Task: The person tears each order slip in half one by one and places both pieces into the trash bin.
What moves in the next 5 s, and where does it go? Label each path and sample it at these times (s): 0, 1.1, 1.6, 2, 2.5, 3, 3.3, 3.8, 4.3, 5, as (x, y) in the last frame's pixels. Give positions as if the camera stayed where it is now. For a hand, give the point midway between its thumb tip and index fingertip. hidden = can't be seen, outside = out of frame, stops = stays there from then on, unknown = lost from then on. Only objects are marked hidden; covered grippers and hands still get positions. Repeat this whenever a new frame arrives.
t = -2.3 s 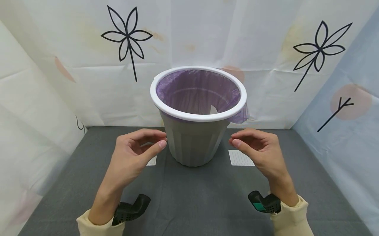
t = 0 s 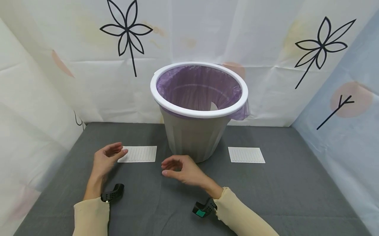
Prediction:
white printed order slip: (138, 154) (136, 155) (136, 158) (134, 162) (142, 165) (172, 170) (189, 165) (202, 163) stops
left hand: (122, 147) (127, 153) (128, 158) (128, 157) (136, 157) (163, 164) (179, 161) (195, 158) (197, 158) (200, 156)
right hand: (161, 170) (144, 151) (143, 156) (140, 159) (148, 160) (179, 165) (197, 159) (210, 157) (208, 158) (203, 156)

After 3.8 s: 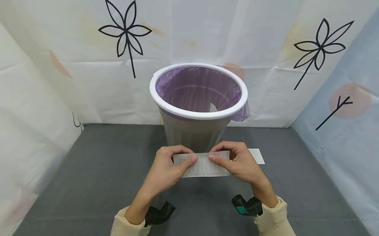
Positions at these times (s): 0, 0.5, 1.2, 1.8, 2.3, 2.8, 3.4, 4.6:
right hand: (210, 159) (208, 159) (203, 157) (204, 157) (202, 156) (202, 157) stops

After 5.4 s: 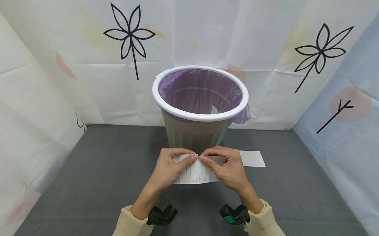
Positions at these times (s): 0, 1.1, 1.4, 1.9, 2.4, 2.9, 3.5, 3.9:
white printed order slip: (197, 170) (185, 164) (183, 163) (175, 159) (170, 156) (150, 129) (154, 75) (171, 57)
half of a white order slip: hidden hidden hidden (215, 162) (219, 158) (238, 136) (251, 85) (235, 61)
left hand: (197, 158) (187, 150) (184, 148) (177, 144) (171, 140) (148, 109) (151, 48) (171, 33)
right hand: (200, 160) (209, 153) (210, 151) (214, 150) (219, 147) (241, 121) (253, 61) (233, 38)

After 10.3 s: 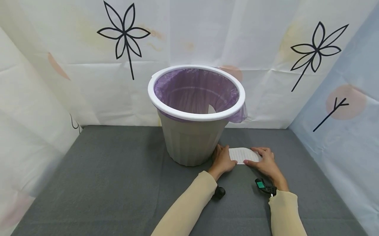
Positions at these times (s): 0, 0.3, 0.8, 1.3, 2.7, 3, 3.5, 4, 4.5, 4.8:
white printed order slip: (244, 155) (244, 156) (245, 161) (245, 160) (205, 168) (204, 166) (199, 163) (196, 164) stops
left hand: (233, 155) (234, 158) (232, 157) (228, 159) (199, 164) (198, 161) (196, 158) stops
right hand: (248, 156) (247, 156) (249, 157) (249, 155) (215, 162) (209, 160) (204, 156) stops

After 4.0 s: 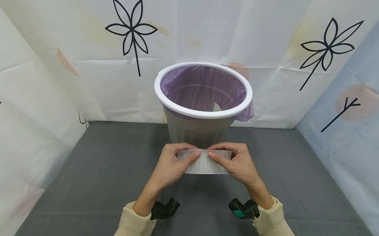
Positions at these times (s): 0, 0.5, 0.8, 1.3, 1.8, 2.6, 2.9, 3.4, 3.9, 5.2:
white printed order slip: (204, 162) (204, 162) (204, 164) (204, 163) (204, 164) (202, 166) (202, 167) (201, 167) (200, 165) (194, 161)
left hand: (200, 154) (200, 155) (202, 156) (200, 155) (202, 156) (201, 157) (201, 157) (200, 154) (197, 152) (191, 148)

